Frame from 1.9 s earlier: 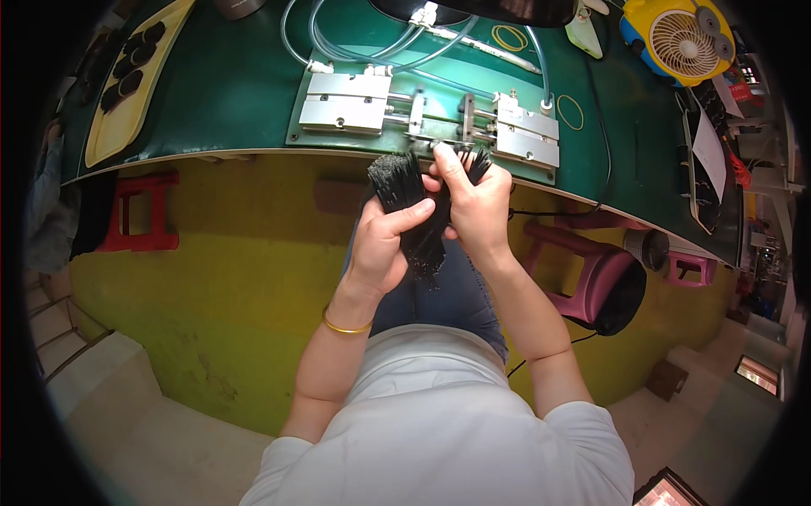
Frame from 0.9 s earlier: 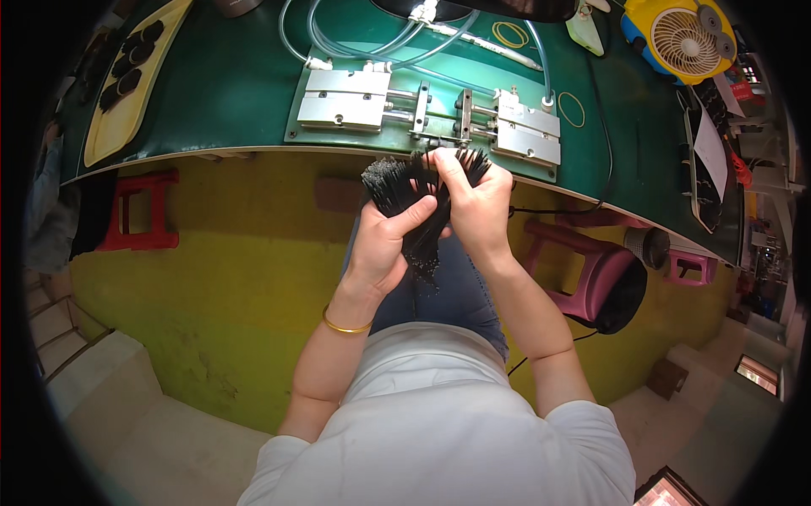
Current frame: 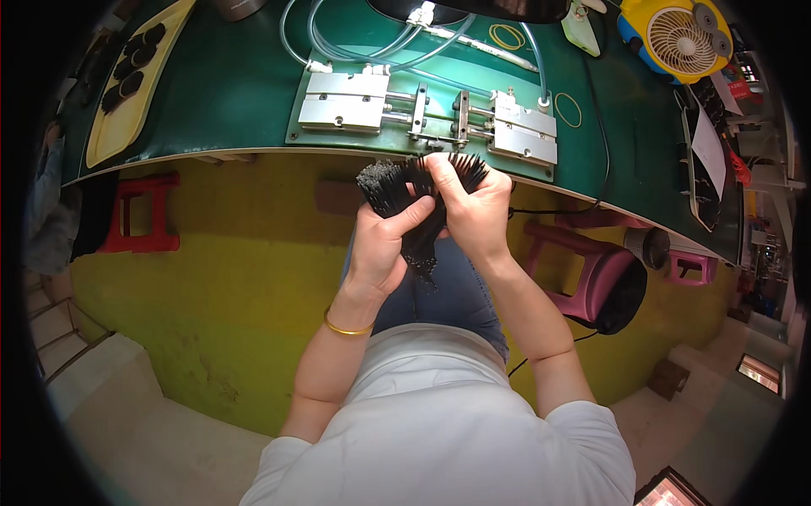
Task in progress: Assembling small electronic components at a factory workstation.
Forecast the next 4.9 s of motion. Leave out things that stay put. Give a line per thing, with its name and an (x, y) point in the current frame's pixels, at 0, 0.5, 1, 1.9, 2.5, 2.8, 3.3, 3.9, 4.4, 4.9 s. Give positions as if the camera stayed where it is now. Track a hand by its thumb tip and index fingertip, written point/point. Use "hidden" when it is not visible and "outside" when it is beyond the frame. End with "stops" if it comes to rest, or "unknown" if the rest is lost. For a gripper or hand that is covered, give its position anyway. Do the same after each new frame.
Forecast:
thick bundle of black wires: (403, 209) (405, 206) (406, 208) (406, 206) (379, 270) (418, 329) (413, 321) (385, 260) (377, 261) (377, 259)
thin bunch of black wires: (468, 173) (472, 167) (471, 166) (471, 168) (587, 173) (624, 146) (638, 155) stops
left hand: (428, 201)/(431, 186) (433, 198)/(435, 182) (432, 196)/(433, 183) (434, 197)/(435, 183) (392, 241)/(392, 239) (426, 302)/(429, 302) (422, 308)/(425, 309) (399, 244)/(409, 246) (390, 246)/(397, 250) (388, 243)/(396, 246)
right hand: (436, 156)/(423, 168) (440, 151)/(427, 165) (438, 154)/(428, 173) (440, 152)/(428, 164) (602, 130)/(588, 149) (623, 117)/(636, 126) (475, 256)/(477, 254) (460, 286)/(485, 256) (416, 321)/(368, 266) unknown

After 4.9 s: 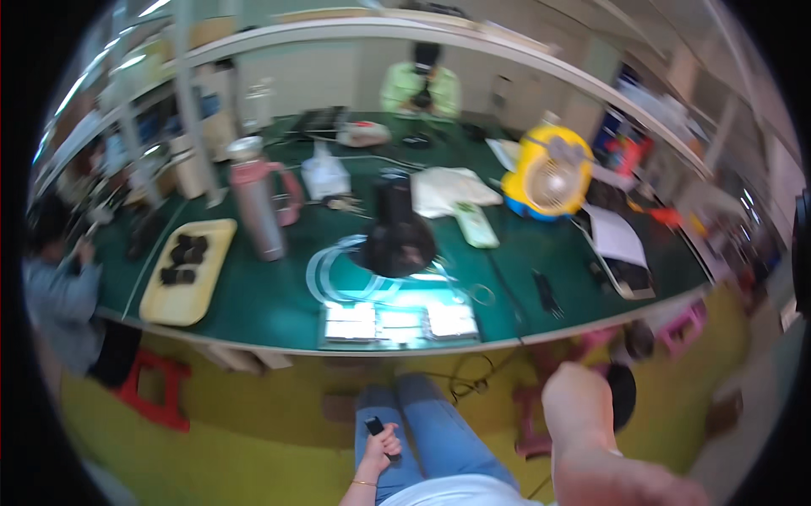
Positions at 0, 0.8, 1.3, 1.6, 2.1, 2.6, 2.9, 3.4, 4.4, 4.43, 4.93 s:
thick bundle of black wires: (383, 439) (387, 436) (388, 439) (388, 439) (431, 455) (430, 459) (429, 454) (435, 441) (435, 454) (435, 456) (434, 465)
left hand: (389, 426)/(395, 427) (395, 423)/(402, 424) (397, 427)/(402, 428) (397, 425)/(402, 428) (450, 448)/(436, 461) (446, 455)/(446, 462) (445, 457)/(444, 464) (443, 449)/(446, 448) (446, 455)/(449, 453) stops

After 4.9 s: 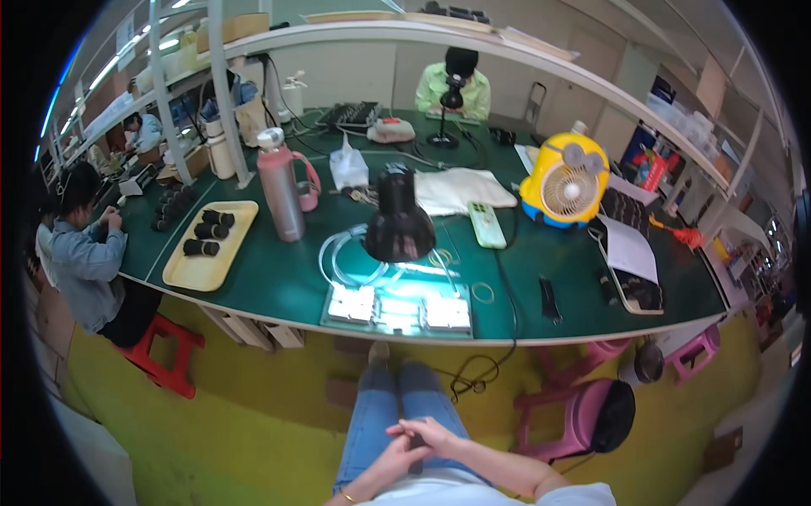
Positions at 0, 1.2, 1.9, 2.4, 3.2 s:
thick bundle of black wires: (416, 450) (420, 466) (407, 413) (394, 418) (405, 411)
left hand: (430, 448)/(430, 441) (435, 461)/(436, 464) (412, 412)/(417, 413) (401, 417)/(406, 416) (412, 410)/(416, 409)
right hand: (400, 425)/(393, 438) (399, 449)/(396, 445) (413, 401)/(411, 392) (409, 400)/(410, 392) (463, 320)/(463, 320)

